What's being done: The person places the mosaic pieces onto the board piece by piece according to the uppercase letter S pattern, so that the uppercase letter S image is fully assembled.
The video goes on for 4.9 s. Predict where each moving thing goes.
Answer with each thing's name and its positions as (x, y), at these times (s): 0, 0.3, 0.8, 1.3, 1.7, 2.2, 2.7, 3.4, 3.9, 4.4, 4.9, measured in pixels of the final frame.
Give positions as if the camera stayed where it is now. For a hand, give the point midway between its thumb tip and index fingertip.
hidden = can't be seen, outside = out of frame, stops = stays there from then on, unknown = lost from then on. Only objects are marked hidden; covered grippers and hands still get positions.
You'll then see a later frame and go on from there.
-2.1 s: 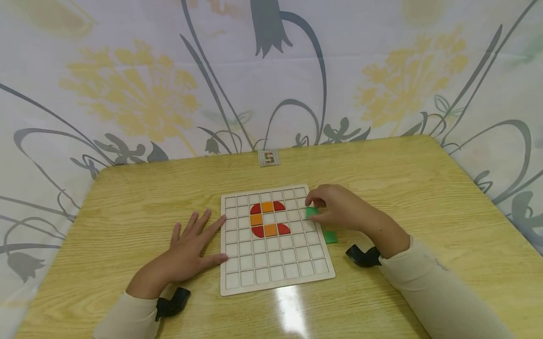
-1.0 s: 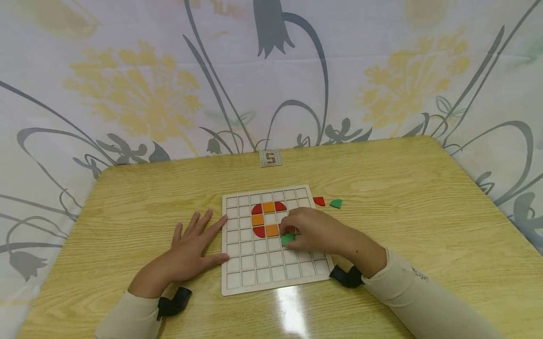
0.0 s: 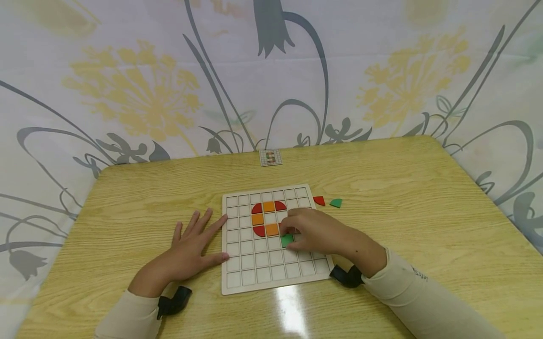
green quarter-circle tile: (336, 202) (336, 202) (336, 202) (336, 202) (336, 201) (336, 202) (335, 204) (329, 207) (313, 208) (297, 228) (289, 244)
right hand: (287, 242) (292, 232) (310, 210) (328, 202) (335, 202) (336, 203) (335, 206) (332, 208) (313, 209) (299, 229) (291, 244)

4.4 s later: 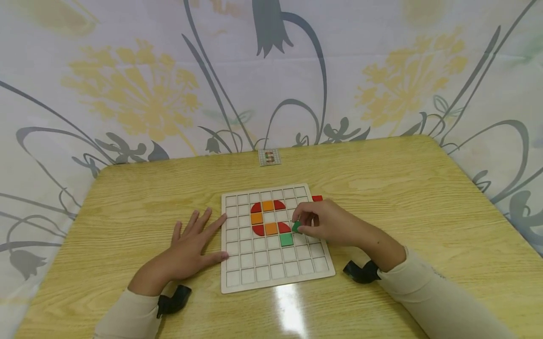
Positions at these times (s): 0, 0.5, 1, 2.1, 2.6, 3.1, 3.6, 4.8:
green quarter-circle tile: (296, 227) (288, 243) (287, 248) (289, 252) stops
right hand: (298, 228) (290, 242) (290, 247) (292, 254) (291, 254) (292, 251) (308, 228) (328, 237)

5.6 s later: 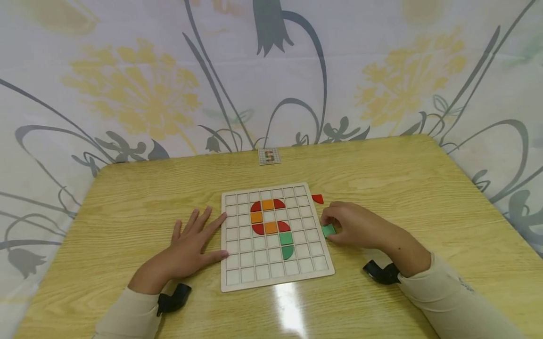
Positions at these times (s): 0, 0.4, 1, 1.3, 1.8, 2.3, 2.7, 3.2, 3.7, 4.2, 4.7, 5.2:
green square tile: (328, 231) (323, 227) (284, 241) (275, 251) stops
right hand: (328, 233) (322, 230) (285, 244) (275, 253) (274, 257) (276, 254) (277, 256) (288, 229) (315, 194) (319, 197) stops

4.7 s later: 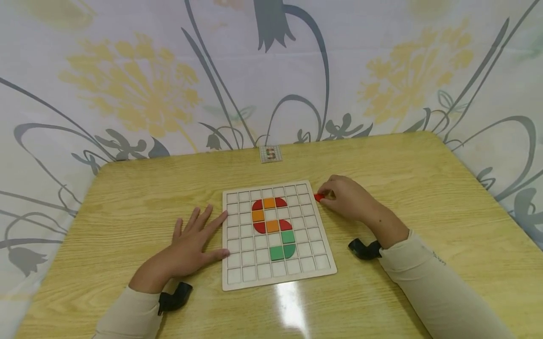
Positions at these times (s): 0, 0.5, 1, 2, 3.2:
red quarter-circle tile: (319, 197) (320, 198) (294, 207) (268, 256) (263, 254)
right hand: (321, 198) (323, 198) (293, 209) (268, 253) (260, 251)

